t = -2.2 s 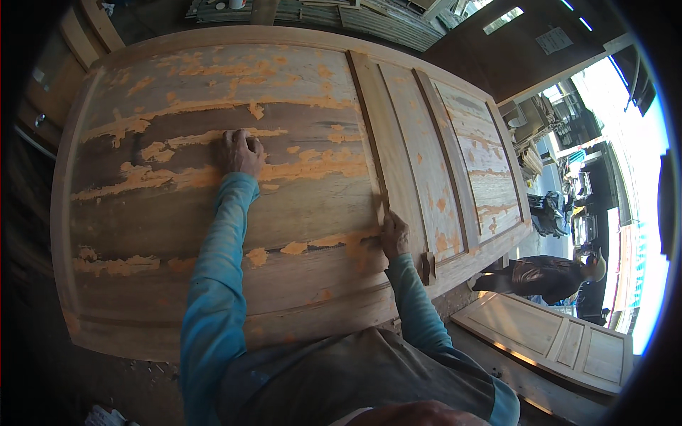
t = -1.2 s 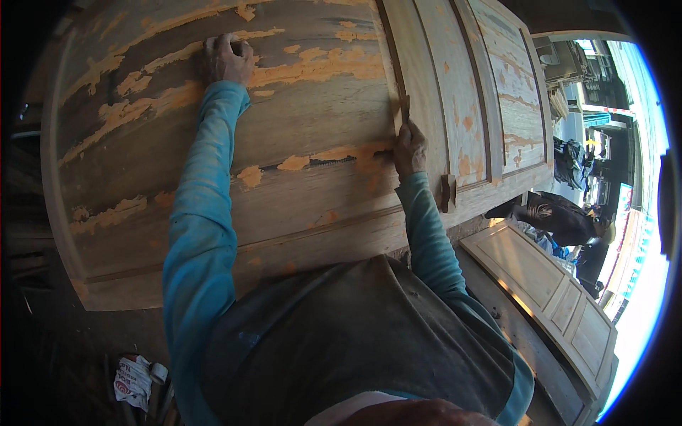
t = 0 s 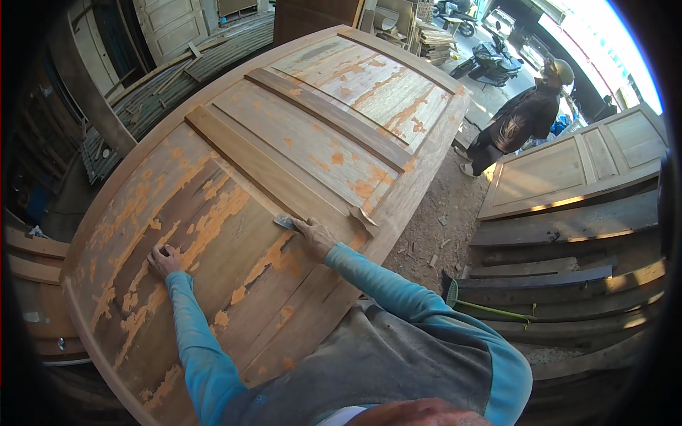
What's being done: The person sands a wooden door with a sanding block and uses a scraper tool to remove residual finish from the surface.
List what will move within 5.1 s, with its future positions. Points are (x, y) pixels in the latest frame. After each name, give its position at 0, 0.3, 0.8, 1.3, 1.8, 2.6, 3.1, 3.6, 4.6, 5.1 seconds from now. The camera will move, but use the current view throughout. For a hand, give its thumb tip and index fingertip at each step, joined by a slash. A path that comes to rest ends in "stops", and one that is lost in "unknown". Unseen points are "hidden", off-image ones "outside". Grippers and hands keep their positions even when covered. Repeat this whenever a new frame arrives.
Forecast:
metal scraper with wooden handle: (290, 224) (291, 224) (288, 223) (280, 212) (264, 190) (227, 159) (224, 156) (216, 148) (201, 135) (211, 125)
right hand: (305, 238)/(296, 221) (306, 239)/(296, 222) (302, 238)/(293, 220) (288, 232)/(280, 211) (273, 197)/(272, 186) (230, 163)/(233, 159) (228, 158)/(232, 158) (218, 151)/(225, 149) (204, 137)/(211, 134) (224, 133)/(223, 130)

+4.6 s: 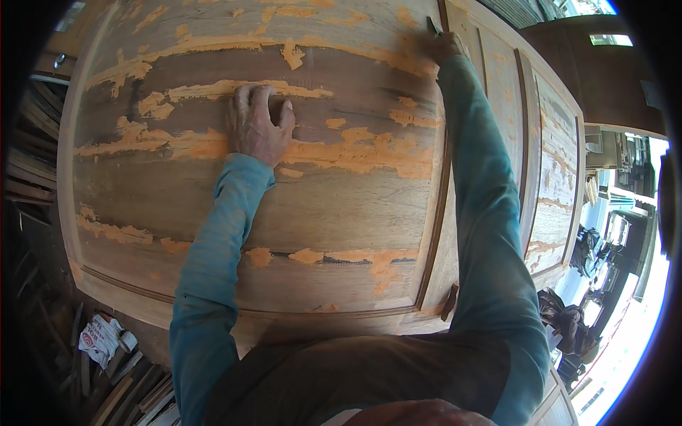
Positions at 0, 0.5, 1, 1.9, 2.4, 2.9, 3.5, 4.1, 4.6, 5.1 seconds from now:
metal scraper with wooden handle: (434, 30) (445, 32) (434, 17) (433, 259) (385, 271) (344, 291) stops
folded brown sandpaper: (451, 301) (451, 301) (451, 301) (451, 301) (451, 301) (460, 293) (433, 275) (455, 163) (462, 106) (445, 244)
left hand: (286, 106)/(271, 91) (287, 106)/(272, 92) (286, 106)/(272, 92) (295, 100)/(281, 87) (297, 98)/(283, 85) (293, 92)/(279, 80) (290, 89)/(275, 74) (294, 89)/(277, 74) (285, 90)/(273, 85) (288, 91)/(276, 88)
right hand: (434, 35)/(439, 40) (443, 53)/(446, 48) (432, 23)/(437, 30) (432, 267)/(441, 248) (386, 287)/(400, 264) (458, 287)/(479, 282) (428, 278)/(441, 266) (440, 165)/(444, 164) (442, 105)/(447, 105) (427, 231)/(432, 229)

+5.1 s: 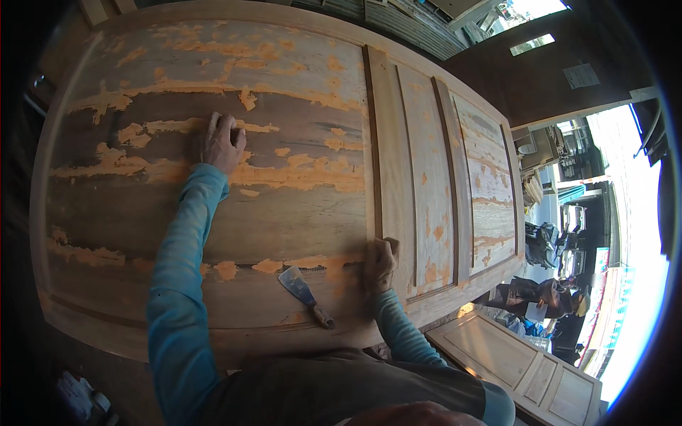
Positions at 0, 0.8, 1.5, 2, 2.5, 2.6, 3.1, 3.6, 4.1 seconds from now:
metal scraper with wooden handle: (305, 297) (305, 297) (305, 297) (305, 297) (296, 292) (313, 274) (362, 124) (364, 118) (360, 109)
folded brown sandpaper: (388, 247) hidden hidden (415, 203) (402, 218) stops
left hand: (240, 129)/(230, 127) (242, 127)/(233, 123) (232, 133)/(223, 128) (228, 129)/(220, 124) (222, 127)/(215, 123) (221, 126)/(214, 122) (222, 126)/(217, 123) stops
right hand: (369, 238)/(373, 236) (374, 84)/(376, 87) (361, 51)/(363, 49) (402, 203)/(408, 197) (301, 308)/(300, 287) (317, 297)/(315, 277) (363, 132)/(360, 129) (365, 127)/(362, 127) (362, 112)/(359, 112)

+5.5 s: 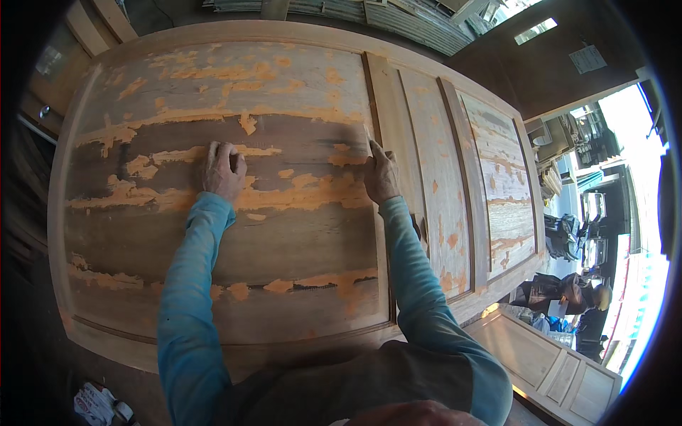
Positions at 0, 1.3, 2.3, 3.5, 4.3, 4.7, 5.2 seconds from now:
metal scraper with wooden handle: (371, 141) (358, 79) (361, 74) (360, 89) (290, 240) stops
folded brown sandpaper: (419, 229) (419, 229) (419, 229) (419, 229) (420, 222) (394, 241) (393, 250)
right hand: (368, 157)/(369, 145) (369, 89)/(366, 88) (364, 75)/(366, 74) (364, 88)/(364, 87) (410, 224)/(418, 211) (379, 245)/(385, 230) (380, 252)/(384, 242)

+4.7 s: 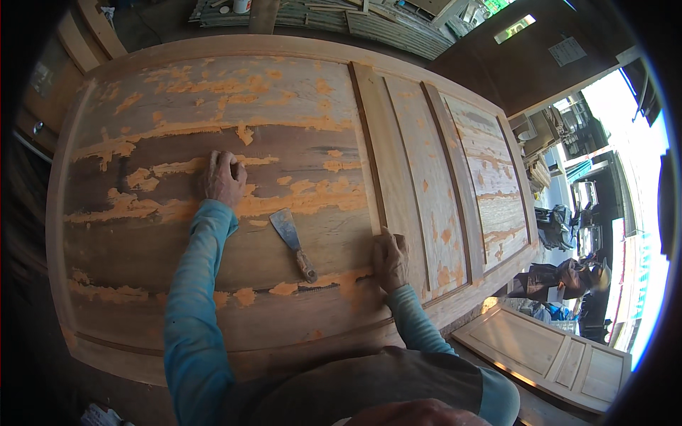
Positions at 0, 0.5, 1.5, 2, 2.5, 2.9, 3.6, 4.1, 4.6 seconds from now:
folded brown sandpaper: (392, 239) (392, 247) (389, 229) (386, 217) (382, 178) (383, 186) (385, 200) (386, 207) (383, 191)
left hand: (239, 164)/(232, 163) (239, 164)/(231, 162) (240, 163)/(231, 161) (238, 163)/(230, 161) (232, 154)/(224, 149) (242, 151)/(233, 145) (232, 158)/(225, 158) (219, 158)/(211, 147) (159, 164)/(150, 159)
right hand: (378, 243)/(383, 230) (380, 250)/(383, 241) (375, 232)/(379, 226) (372, 220)/(377, 215) (366, 166)/(369, 160) (380, 163)/(385, 159) (370, 201)/(371, 195) (372, 208)/(374, 205) (369, 192)/(371, 188)

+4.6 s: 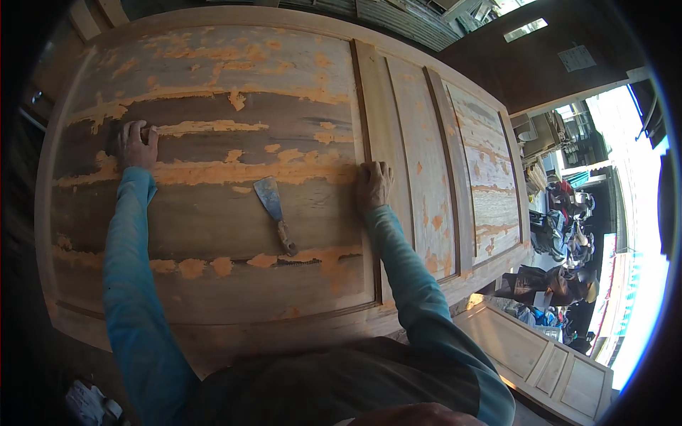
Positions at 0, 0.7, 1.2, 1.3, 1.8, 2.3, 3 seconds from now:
folded brown sandpaper: (376, 170) (384, 219) (382, 226) (380, 198) (383, 228) (381, 205) (371, 94)
right hand: (362, 170)/(364, 167) (369, 222)/(370, 220) (364, 229)/(367, 224) (363, 200)/(366, 195) (369, 229)/(370, 226) (365, 198)/(365, 192) (358, 93)/(359, 91)

